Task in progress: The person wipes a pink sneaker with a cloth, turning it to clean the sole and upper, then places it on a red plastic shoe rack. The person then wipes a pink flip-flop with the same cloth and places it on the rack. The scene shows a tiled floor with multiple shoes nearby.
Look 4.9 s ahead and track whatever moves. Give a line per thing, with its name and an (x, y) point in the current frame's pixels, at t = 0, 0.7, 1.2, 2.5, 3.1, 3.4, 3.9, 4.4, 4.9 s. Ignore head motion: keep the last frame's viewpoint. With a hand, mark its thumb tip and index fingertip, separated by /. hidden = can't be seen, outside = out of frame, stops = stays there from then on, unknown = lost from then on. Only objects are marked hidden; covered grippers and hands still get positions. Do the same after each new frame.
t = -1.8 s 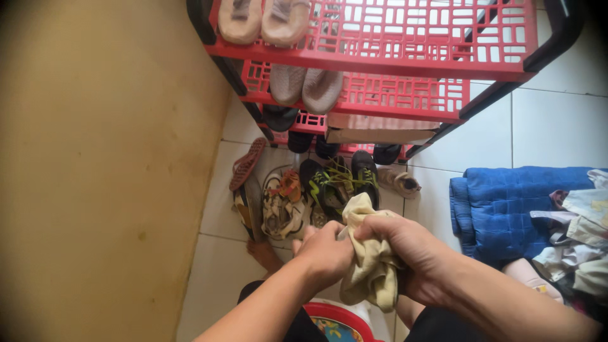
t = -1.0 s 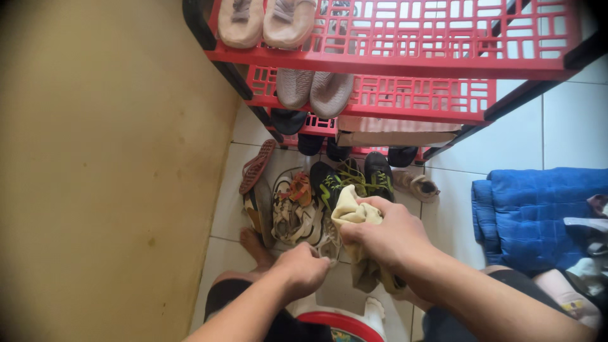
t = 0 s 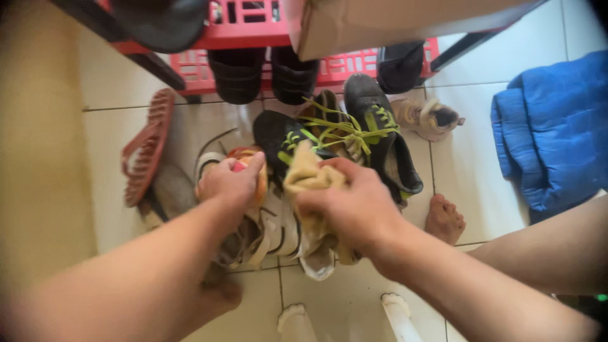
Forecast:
beige cleaning cloth: (312, 188) (390, 126) (436, 121) (420, 135) (488, 164) (488, 189) (482, 161) (503, 67) (392, 103)
orange and pink floral sandal: (251, 173) (344, 167) (374, 163) (348, 166) (440, 137) (414, 154) (370, 122) (361, 71) outside
left hand: (260, 161)/(244, 176) (359, 138)/(357, 154) (365, 124)/(359, 138) (376, 103)/(383, 116) (424, 184)/(409, 185) (428, 219)/(403, 131) (313, 110)/(338, 122) (311, 97)/(340, 106) (367, 35)/(395, 27)
right hand: (301, 200)/(309, 176) (373, 156)/(372, 104) (393, 140)/(402, 94) (401, 176)/(366, 105) (491, 83)/(446, 114) (457, 102)/(411, 106) (458, 63)/(420, 102) (466, 122)/(500, 3) (397, 180)/(365, 70)

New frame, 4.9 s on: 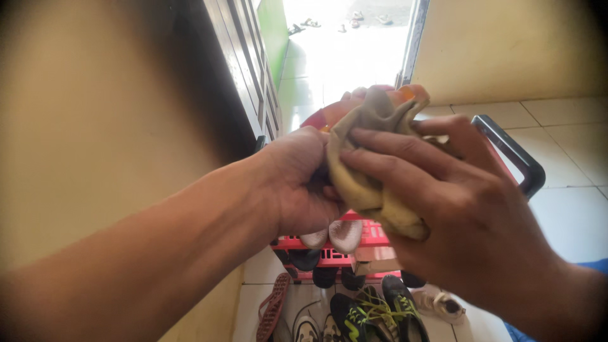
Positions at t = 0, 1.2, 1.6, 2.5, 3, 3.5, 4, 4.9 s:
beige cleaning cloth: (371, 171) (462, 159) (472, 209) (410, 238) (424, 229) (445, 191) (423, 203) (402, 218)
orange and pink floral sandal: (347, 109) (366, 152) (375, 174) (326, 186) (339, 205) (367, 185) (348, 190) (326, 207)
left hand: (357, 138)/(371, 135) (322, 162)/(326, 171) (333, 171)/(330, 185) (292, 154)/(337, 155) (313, 170)/(366, 174) (356, 149)/(405, 147) (362, 141)/(395, 164) (342, 155)/(374, 172)
right hand: (381, 213)/(355, 157) (468, 132)/(429, 135) (428, 148)/(407, 159) (363, 201)/(356, 186) (424, 270)/(372, 196) (418, 225)/(409, 149) (410, 222)/(389, 156) (394, 256)/(367, 173)

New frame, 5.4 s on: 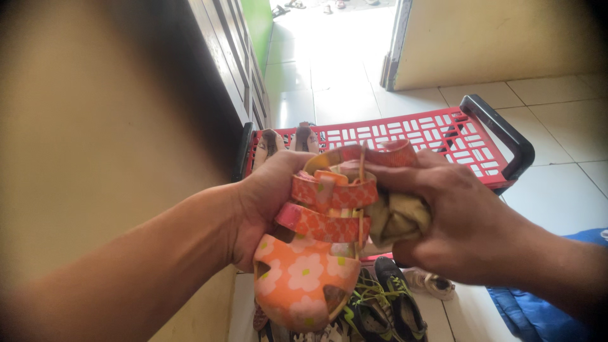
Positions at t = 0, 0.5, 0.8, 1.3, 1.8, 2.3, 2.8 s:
beige cleaning cloth: (399, 217) (417, 215) (414, 205) (401, 248) (385, 215) (413, 211) (436, 225)
orange and pink floral sandal: (318, 237) (336, 258) (327, 251) (328, 276) (316, 260) (323, 264) (367, 186)
left hand: (340, 166)/(364, 205) (359, 191)/(398, 242) (344, 188)/(383, 237) (347, 217)/(374, 263) (338, 186)/(376, 234) (350, 168)/(383, 226) (330, 144)/(327, 159)
right hand: (396, 249)/(350, 184) (403, 226)/(382, 199) (394, 239)/(385, 206) (415, 292)/(378, 260) (389, 258)/(362, 222) (387, 266)/(369, 217) (396, 199)/(406, 189)

